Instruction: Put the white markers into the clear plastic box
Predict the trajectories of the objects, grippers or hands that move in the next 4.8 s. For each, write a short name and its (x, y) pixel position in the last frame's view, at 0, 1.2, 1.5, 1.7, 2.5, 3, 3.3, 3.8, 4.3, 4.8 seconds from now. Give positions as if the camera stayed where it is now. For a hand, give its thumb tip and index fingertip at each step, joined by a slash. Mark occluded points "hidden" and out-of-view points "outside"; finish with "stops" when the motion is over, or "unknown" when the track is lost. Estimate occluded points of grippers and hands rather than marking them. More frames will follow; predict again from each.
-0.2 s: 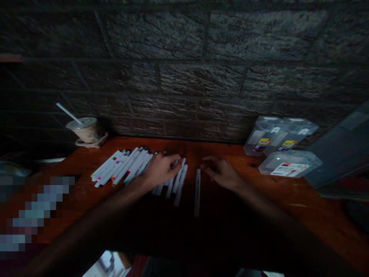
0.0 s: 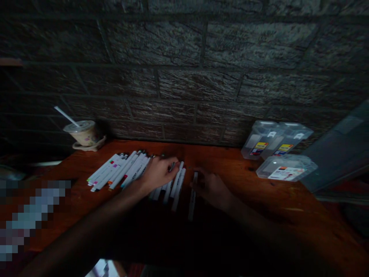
clear plastic box with hinged lid and yellow label: (259, 141) (259, 141) (259, 141) (259, 141) (259, 141) (259, 141) (258, 141) (223, 152) (212, 169) (211, 170)
white marker with dark tip: (193, 196) (190, 209) stops
left hand: (177, 164)/(177, 168) (193, 160)/(191, 166) (209, 159)/(207, 166) (204, 167)/(203, 172) (203, 166)/(203, 171) (203, 169)/(207, 173) (204, 170)/(207, 174) (222, 161)/(212, 140) (223, 171)/(216, 156) (210, 159)/(214, 159)
right hand: (191, 183)/(189, 171) (216, 160)/(211, 154) (225, 154)/(220, 149) (222, 156)/(216, 153) (243, 142)/(236, 140) (268, 126)/(269, 119) (259, 127)/(258, 119) (230, 140)/(229, 122) (238, 152)/(226, 141) (225, 157)/(225, 140)

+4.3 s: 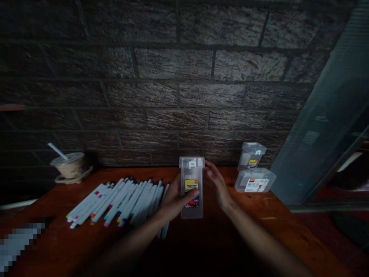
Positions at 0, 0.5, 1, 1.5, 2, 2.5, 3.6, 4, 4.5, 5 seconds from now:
clear plastic box with hinged lid and yellow label: (192, 188) (191, 190) (193, 192) (195, 193) (195, 195) (195, 197) (195, 196) (198, 198) (192, 196) (193, 198)
left hand: (198, 188)/(194, 175) (188, 179)/(193, 178) (194, 187)/(194, 178) (195, 189)/(196, 179) (195, 189)/(196, 181) (195, 189)/(197, 183) (196, 188)/(198, 184) (198, 190)/(199, 182) (196, 189)/(196, 187) (197, 189)/(197, 183)
right hand: (207, 170)/(201, 162) (199, 175)/(199, 161) (201, 177)/(199, 164) (201, 178)/(199, 169) (200, 179)/(197, 170) (199, 179)/(197, 173) (200, 187)/(199, 176) (201, 186)/(206, 164) (200, 189)/(199, 173) (202, 188)/(199, 172)

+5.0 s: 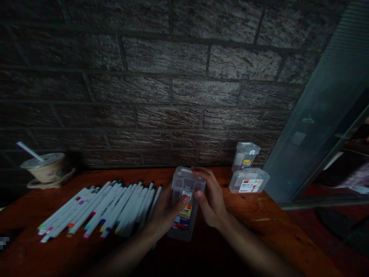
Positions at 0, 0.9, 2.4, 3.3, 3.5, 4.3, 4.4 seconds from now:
clear plastic box with hinged lid and yellow label: (185, 204) (185, 205) (189, 203) (201, 209) (200, 209) (194, 197) (194, 193)
left hand: (190, 193)/(191, 186) (190, 192)/(191, 189) (196, 203)/(189, 196) (201, 237)/(198, 200) (202, 236)/(198, 199) (191, 218)/(188, 190) (189, 211)/(185, 185)
right hand: (196, 191)/(192, 174) (199, 192)/(194, 174) (210, 173)/(201, 172) (213, 161)/(203, 177) (212, 161)/(204, 176) (209, 165)/(200, 172) (209, 165)/(200, 172)

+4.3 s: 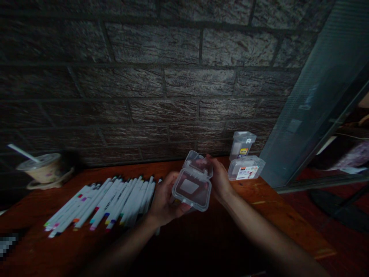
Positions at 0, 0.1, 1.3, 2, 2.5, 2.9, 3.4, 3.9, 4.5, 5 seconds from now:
clear plastic box with hinged lid and yellow label: (193, 186) (192, 183) (176, 168) (176, 172) (177, 174) (179, 174) (179, 173) (181, 172) (184, 174) (194, 187)
left hand: (191, 206)/(187, 180) (188, 199)/(184, 176) (172, 168)/(169, 157) (176, 176)/(169, 156) (176, 179)/(170, 157) (179, 179)/(173, 157) (180, 179)/(172, 158) (183, 181)/(174, 157) (185, 185)/(179, 160) (191, 195)/(192, 171)
right hand: (206, 155)/(198, 163) (206, 155)/(197, 163) (189, 182)/(186, 170) (184, 184)/(182, 178) (188, 182)/(183, 180) (188, 181)/(182, 176) (188, 182)/(185, 180) (187, 178)/(187, 176) (189, 183)/(188, 179) (200, 200)/(196, 192)

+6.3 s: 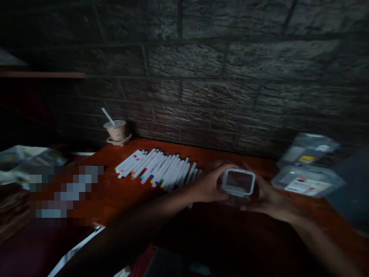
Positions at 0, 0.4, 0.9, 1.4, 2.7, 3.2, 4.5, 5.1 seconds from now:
white marker with pink ends: (189, 199) (189, 199) (189, 199) (189, 199) (189, 199) (189, 199) (190, 194) (218, 130)
left hand: (232, 196)/(242, 169) (232, 197)/(241, 170) (228, 212)/(244, 171) (227, 208)/(244, 172) (228, 214)/(243, 172) (220, 203)/(236, 163) (201, 178)/(196, 179) (201, 125)/(197, 132)
right hand: (241, 207)/(242, 164) (243, 210)/(239, 166) (247, 218)/(240, 166) (248, 216)/(240, 168) (248, 220)/(239, 169) (256, 221)/(246, 164) (257, 177)/(249, 168) (282, 157)/(263, 156)

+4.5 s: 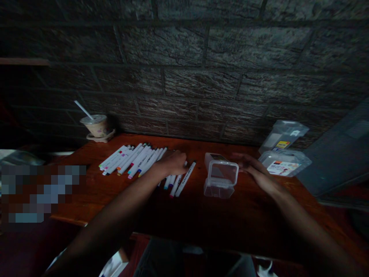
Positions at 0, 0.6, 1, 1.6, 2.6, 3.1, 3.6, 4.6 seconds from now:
white marker with pink ends: (176, 184) (196, 119) (236, 130) (238, 133) (226, 93) (214, 89) (224, 104) (233, 153)
left hand: (188, 169)/(183, 169) (182, 115)/(179, 124) (211, 137)/(207, 134) (210, 134)/(210, 135) (209, 121)/(209, 132) (196, 109)/(200, 110) (202, 117)/(203, 118) (209, 156)/(210, 155)
right hand: (238, 162)/(231, 155) (258, 143)/(243, 143) (241, 137)/(236, 137) (249, 141)/(241, 137) (217, 110)/(216, 110) (233, 109)/(226, 109) (235, 126)/(234, 125) (244, 158)/(241, 156)

